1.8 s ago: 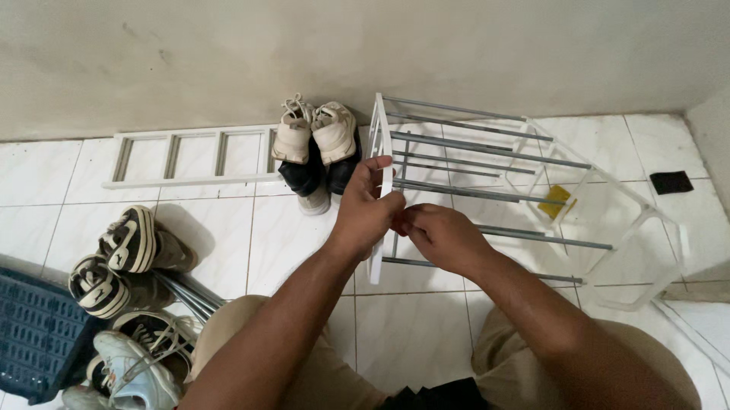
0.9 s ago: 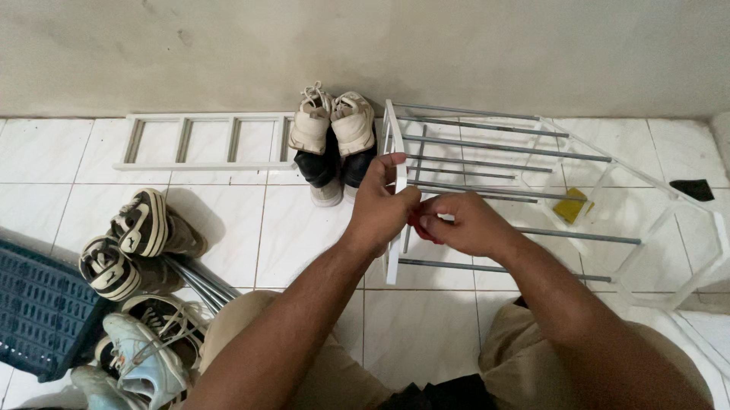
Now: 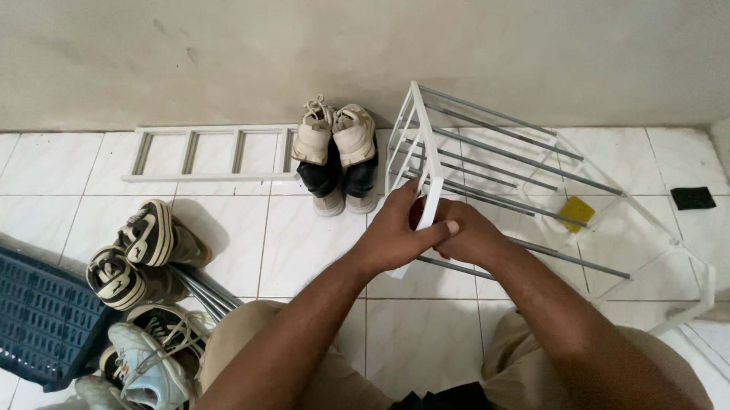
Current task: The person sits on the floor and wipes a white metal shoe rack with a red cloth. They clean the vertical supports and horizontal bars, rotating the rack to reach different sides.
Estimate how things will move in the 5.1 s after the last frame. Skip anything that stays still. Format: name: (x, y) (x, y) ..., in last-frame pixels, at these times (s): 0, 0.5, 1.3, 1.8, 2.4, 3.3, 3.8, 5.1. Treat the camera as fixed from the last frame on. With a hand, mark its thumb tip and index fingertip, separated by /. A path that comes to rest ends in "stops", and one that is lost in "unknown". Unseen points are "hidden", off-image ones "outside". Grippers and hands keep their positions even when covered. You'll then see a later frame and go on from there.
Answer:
white shoe rack with gray metal bars: (534, 205) (539, 212) (537, 212) (534, 209) (534, 211) (540, 211) (540, 214) (543, 217)
red cloth: (420, 213) (432, 206) (429, 226) (434, 237) (434, 237) (441, 239) (436, 243) (456, 265)
left hand: (454, 228)/(436, 191) (447, 215)/(426, 181) (448, 220)/(425, 180) (452, 230)/(434, 183) (453, 233)/(437, 190) (451, 235)/(428, 188) (446, 228)/(421, 189) (442, 224)/(421, 187)
right hand: (428, 230)/(421, 230) (437, 231)/(428, 218) (427, 235)/(421, 229) (421, 236)/(414, 224) (419, 236)/(411, 224) (414, 239)/(408, 233) (418, 240)/(421, 240) (428, 232)/(423, 230)

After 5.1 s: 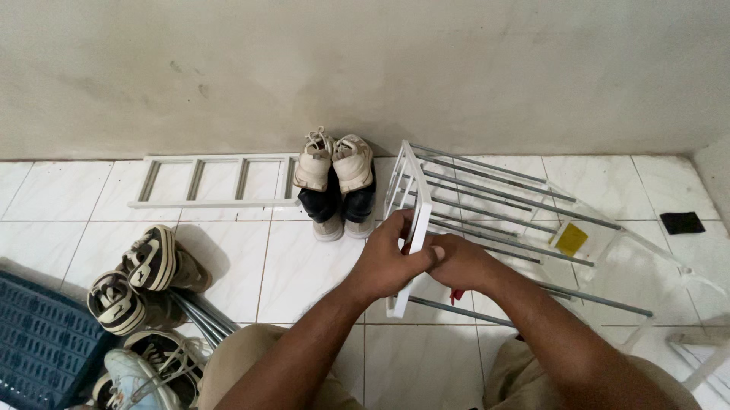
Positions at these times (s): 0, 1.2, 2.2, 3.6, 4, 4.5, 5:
white shoe rack with gray metal bars: (534, 245) (536, 265) (536, 259) (527, 259) (526, 259) (526, 252) (527, 250)
red cloth: (454, 290) (416, 264) (416, 256) (414, 270) (407, 271) (415, 268) (414, 268)
left hand: (438, 251)/(418, 215) (428, 229)/(415, 227) (401, 231)/(408, 231) (398, 250)/(400, 251) (398, 260)/(394, 254) (397, 247)/(406, 251) (399, 250)/(408, 258)
right hand: (425, 258)/(421, 256) (415, 262)/(425, 255) (410, 257)/(418, 252) (398, 270)/(409, 282) (398, 274)/(405, 275) (417, 272)/(422, 268) (404, 272)/(416, 272)

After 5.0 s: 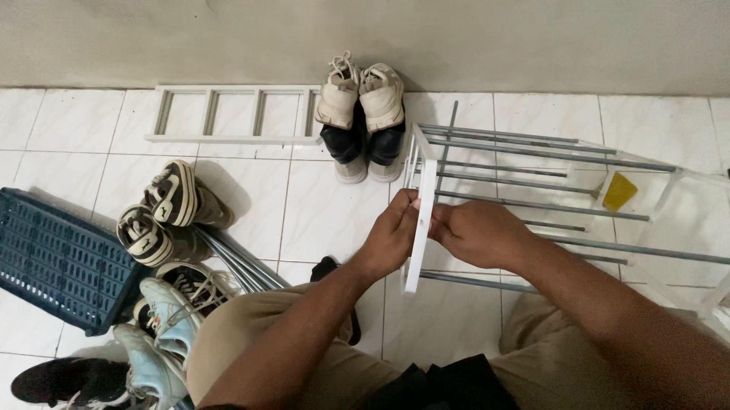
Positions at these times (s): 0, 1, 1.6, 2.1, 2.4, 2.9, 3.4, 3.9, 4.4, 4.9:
white shoe rack with gray metal bars: (570, 207) (581, 199) (575, 162) (571, 166) (569, 164) (574, 170) (576, 184) (573, 188) (573, 188) (569, 195)
red cloth: (435, 222) (453, 185) (452, 217) (426, 229) (423, 228) (421, 231) (417, 230) (419, 233) (418, 233) (414, 234)
left hand: (419, 202)/(429, 210) (426, 199)/(435, 205) (408, 169)/(421, 171) (412, 181)/(426, 194) (413, 179)/(427, 197) (410, 181)/(428, 198) (402, 181)/(421, 201) (404, 180)/(425, 198) (410, 193)/(426, 203) (403, 186)/(423, 194)
right hand: (423, 226)/(437, 225) (459, 189)/(461, 182) (451, 228)/(439, 205) (424, 234)/(442, 231) (428, 231)/(444, 228) (426, 233)/(440, 229) (420, 237)/(432, 228) (424, 239)/(437, 234) (427, 241)/(445, 245) (422, 236)/(430, 230)

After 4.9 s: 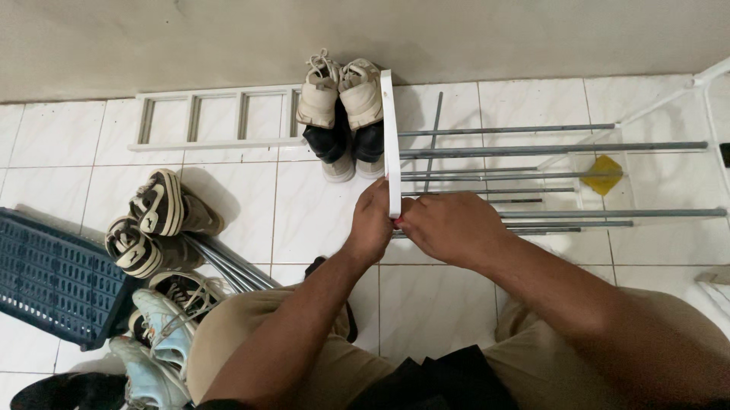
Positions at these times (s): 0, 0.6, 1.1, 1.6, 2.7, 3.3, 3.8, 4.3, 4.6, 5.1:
white shoe rack with gray metal bars: (550, 173) (547, 172) (551, 168) (539, 134) outside (542, 125) (519, 170) (513, 168) (509, 167) (502, 166)
red cloth: (398, 223) (402, 217) (407, 214) (540, 149) (530, 141) (461, 182) (456, 215) (447, 236) stops
left hand: (386, 176)/(408, 182) (387, 174)/(408, 183) (399, 191)/(407, 182) (372, 159)/(376, 172) (405, 152)/(364, 104) (432, 193)/(419, 208) (424, 199)/(419, 172) (443, 189)/(431, 207) (443, 190)/(432, 211) (419, 179)/(411, 201)
right hand: (405, 224)/(415, 217) (408, 225)/(420, 217) (419, 225)/(422, 231) (589, 144)/(575, 125) (559, 103)/(540, 116) (455, 188)/(452, 193) (453, 184)/(450, 205) (438, 206)/(440, 229) stops

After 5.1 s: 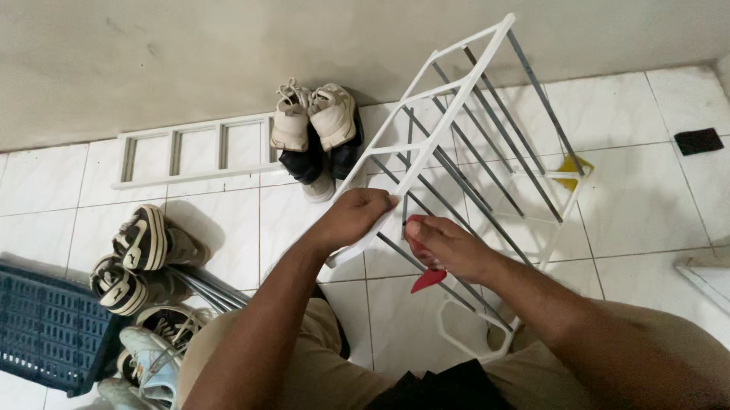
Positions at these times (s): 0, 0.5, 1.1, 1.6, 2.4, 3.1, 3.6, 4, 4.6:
white shoe rack with gray metal bars: (468, 182) (468, 182) (471, 175) (481, 152) (541, 129) (546, 141) (517, 141) (524, 145) (540, 136)
red cloth: (423, 253) (417, 234) (420, 215) (453, 185) (522, 133) (650, 90) (645, 106) (591, 146) (483, 174)
left hand: (392, 199)/(387, 219) (386, 197)/(396, 205) (404, 216)/(409, 189) (421, 192)/(398, 120) (393, 222)/(361, 232) (346, 150)/(353, 154) (318, 116)/(324, 121) (372, 134)/(367, 129) (411, 144)/(404, 155)
right hand: (411, 224)/(418, 248) (413, 220)/(407, 231) (418, 205)/(409, 211) (463, 167)/(449, 171) (551, 105)/(534, 106) outside/(718, 54) outside/(720, 54) (637, 106)/(615, 103) (509, 144)/(482, 125)

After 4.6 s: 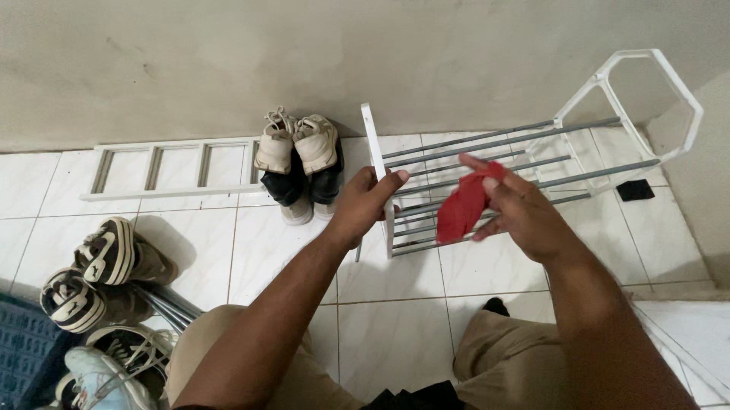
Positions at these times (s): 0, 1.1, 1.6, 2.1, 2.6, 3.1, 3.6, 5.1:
red cloth: (467, 203) (507, 178) (483, 189) (415, 228) (424, 226) (428, 217) (421, 219) (481, 222)
left hand: (404, 172)/(394, 183) (408, 173)/(397, 182) (410, 173)/(399, 191) (408, 172)/(401, 187) (409, 172)/(401, 189) (411, 176)/(402, 193) (411, 177)/(406, 191) (407, 194)/(400, 195)
right hand: (489, 178)/(466, 161) (549, 167)/(518, 144) (507, 159)/(480, 145) (430, 229)/(418, 194) (441, 211)/(437, 202) (448, 186)/(448, 180) (437, 193)/(430, 178) (405, 239)/(418, 236)

